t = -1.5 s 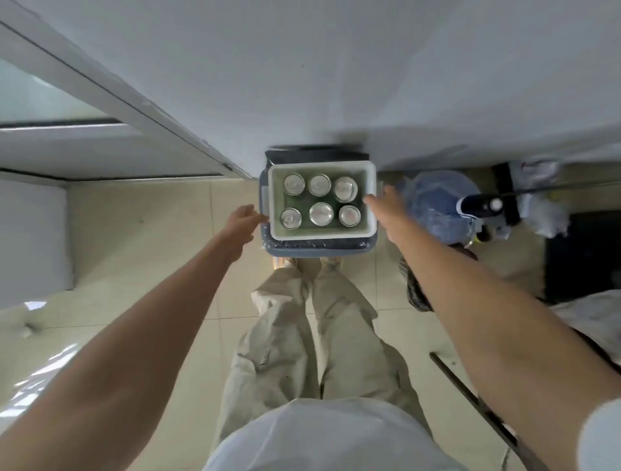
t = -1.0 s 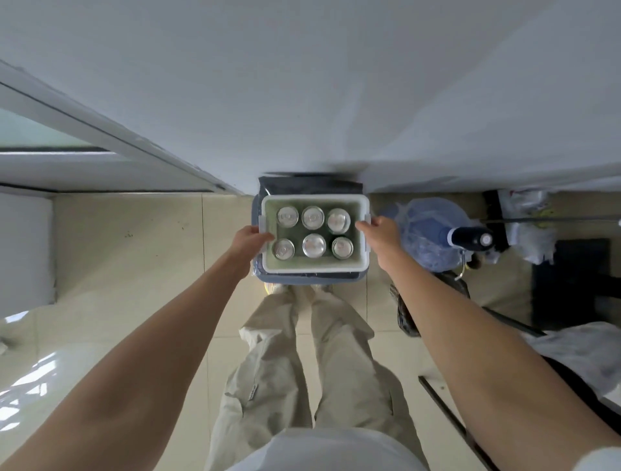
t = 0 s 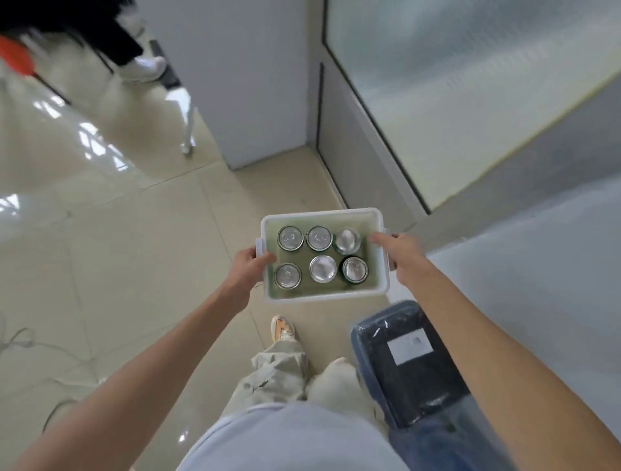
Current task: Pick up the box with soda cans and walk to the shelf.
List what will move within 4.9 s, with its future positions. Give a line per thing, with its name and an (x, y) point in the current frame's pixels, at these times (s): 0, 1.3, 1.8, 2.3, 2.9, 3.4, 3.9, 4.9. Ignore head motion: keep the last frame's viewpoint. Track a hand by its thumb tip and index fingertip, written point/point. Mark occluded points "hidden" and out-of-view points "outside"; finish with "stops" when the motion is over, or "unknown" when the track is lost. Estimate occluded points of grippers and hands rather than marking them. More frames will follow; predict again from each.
translucent white plastic box: (324, 254) (35, 201) outside outside outside outside outside outside
slim green soda can: (287, 276) (31, 244) outside outside outside outside outside outside
green Tsingtao can: (354, 270) (68, 181) outside outside outside outside outside outside
slim green soda can: (290, 238) outside outside outside outside outside outside outside
green Tsingtao can: (347, 241) (27, 172) outside outside outside outside outside outside
slim green soda can: (323, 269) (39, 206) outside outside outside outside outside outside
slim green soda can: (319, 238) (10, 197) outside outside outside outside outside outside
left hand: (275, 259)/(280, 258) outside outside outside outside outside outside outside
right hand: (367, 240)/(376, 244) (44, 136)/(50, 145) outside outside outside outside outside outside

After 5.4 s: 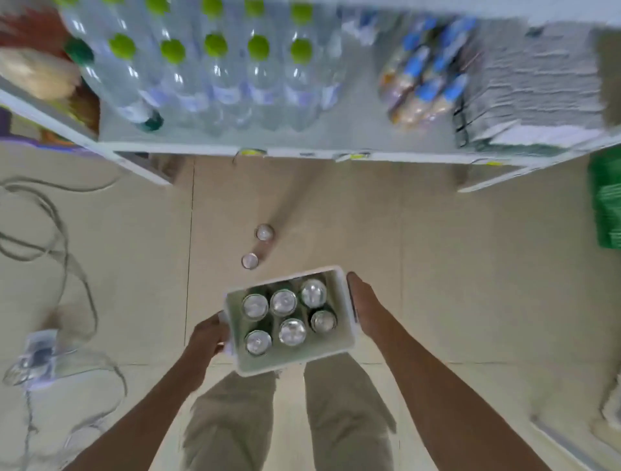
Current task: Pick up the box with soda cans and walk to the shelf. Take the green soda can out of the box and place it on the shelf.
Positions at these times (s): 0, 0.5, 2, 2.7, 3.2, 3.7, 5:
translucent white plastic box: (290, 320) (288, 287) (283, 270) stops
slim green soda can: (257, 342) (268, 303) (275, 278) (266, 285) (230, 278) (37, 244) hidden
green Tsingtao can: (323, 320) (311, 287) (300, 270) (300, 266) (263, 227) (70, 69) hidden
slim green soda can: (255, 306) (266, 281) (263, 265) stops
green Tsingtao can: (312, 293) (301, 269) (291, 258) stops
slim green soda can: (292, 332) (289, 294) (285, 275) stops
slim green soda can: (283, 302) (285, 276) (279, 259) stops
left hand: (230, 333)/(233, 330) (248, 302)/(253, 304) (275, 291)/(271, 278) (270, 299)/(265, 283) unknown
right hand: (348, 278)/(344, 292) (318, 259)/(320, 265) (299, 271)/(299, 250) (295, 272)/(297, 249) (266, 239)/(256, 196) (67, 50)/outside (266, 225)/(267, 218)

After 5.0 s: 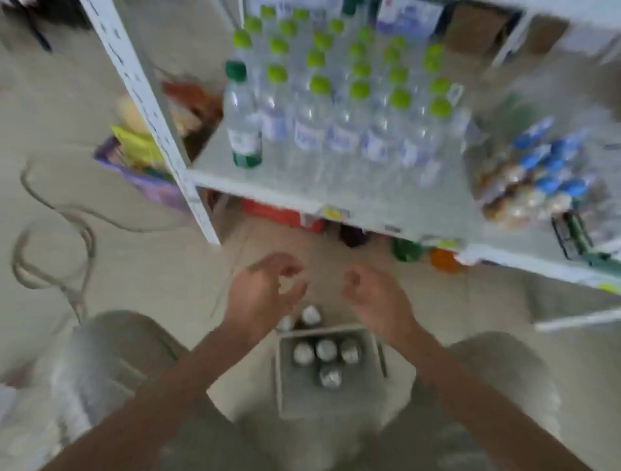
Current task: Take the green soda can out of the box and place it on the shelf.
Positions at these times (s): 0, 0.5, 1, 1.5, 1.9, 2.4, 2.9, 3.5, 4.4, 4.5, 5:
slim green soda can: (304, 353) (304, 354) (304, 355) (305, 355) (306, 357) (313, 321) outside outside hidden hidden hidden
green Tsingtao can: (350, 352) hidden hidden hidden hidden (346, 243) outside outside hidden hidden hidden
left hand: (301, 278)/(296, 265) (303, 375)/(304, 354) (315, 392)/(313, 355) (296, 356)/(305, 339) (297, 366)/(305, 340) (320, 368)/(313, 312) outside outside (317, 344)/(320, 331) (320, 356)/(322, 343) (341, 388)/(320, 362)
right hand: (347, 289)/(347, 282) (352, 347)/(354, 338) (350, 365)/(346, 345) (349, 366)/(345, 342) (347, 358)/(345, 340) (345, 261)/(358, 218) outside outside (338, 352)/(344, 345) (333, 358)/(341, 347) (321, 349)/(328, 345)

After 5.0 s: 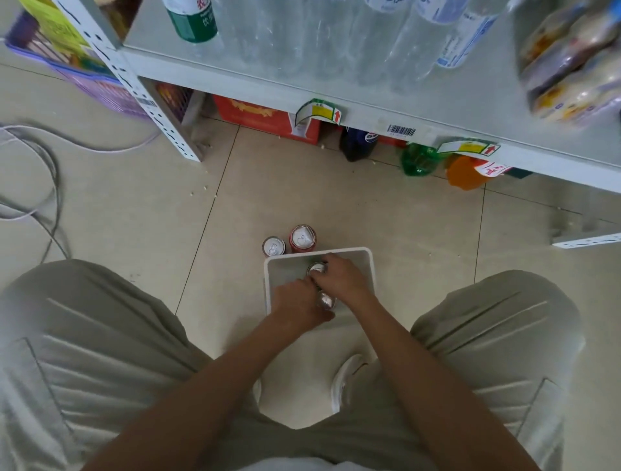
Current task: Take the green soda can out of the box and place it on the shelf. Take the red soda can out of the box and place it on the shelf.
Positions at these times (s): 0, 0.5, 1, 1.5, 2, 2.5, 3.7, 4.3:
slim green soda can: (325, 300) (314, 299) (247, 155) hidden hidden hidden hidden hidden
slim green soda can: (317, 271) (320, 268) (312, 95) hidden hidden hidden hidden hidden
slim red soda can: (275, 247) (275, 247) (275, 247) (275, 247) (275, 247) (275, 247) (255, 234) outside
red soda can with white and blue label: (303, 238) (303, 238) (303, 238) (303, 238) (303, 238) (303, 238) (294, 188) outside
left hand: (331, 310)/(311, 285) (318, 311)/(306, 301) (269, 184)/(212, 133) unknown
right hand: (310, 272)/(319, 267) (311, 280)/(325, 265) (281, 123)/outside unknown

